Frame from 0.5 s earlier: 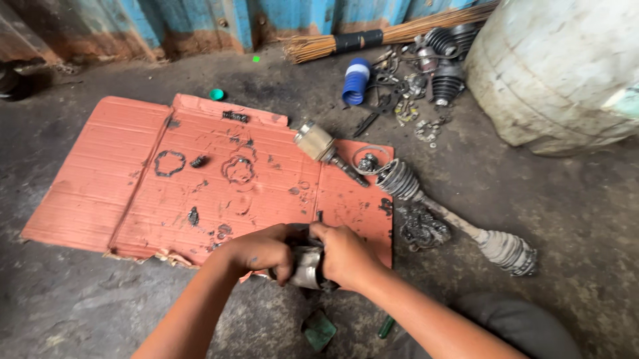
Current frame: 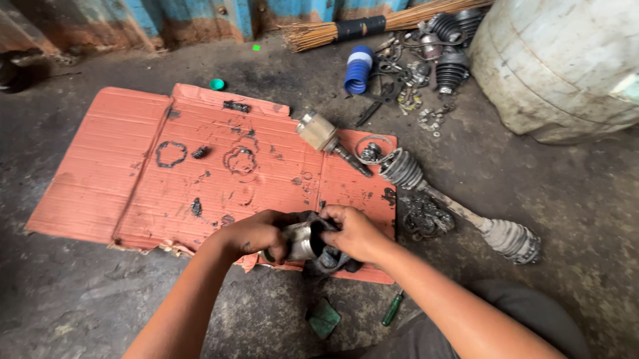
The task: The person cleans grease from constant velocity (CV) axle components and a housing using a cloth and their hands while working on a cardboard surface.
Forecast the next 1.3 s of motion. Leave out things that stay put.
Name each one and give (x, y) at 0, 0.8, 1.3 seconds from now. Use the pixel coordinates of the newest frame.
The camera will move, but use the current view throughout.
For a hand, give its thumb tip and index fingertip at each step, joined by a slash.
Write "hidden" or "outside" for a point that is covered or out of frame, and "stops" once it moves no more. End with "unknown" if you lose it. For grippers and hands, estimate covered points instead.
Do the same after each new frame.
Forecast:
metal CV joint housing: (303, 241) (307, 218) (310, 222)
dark greasy cloth: (332, 260) (328, 250) (348, 215)
left hand: (278, 259)/(301, 233) (299, 248)/(301, 192) (304, 256)/(320, 211)
right hand: (324, 240)/(321, 229) (327, 218)/(329, 218) (353, 181)/(350, 179)

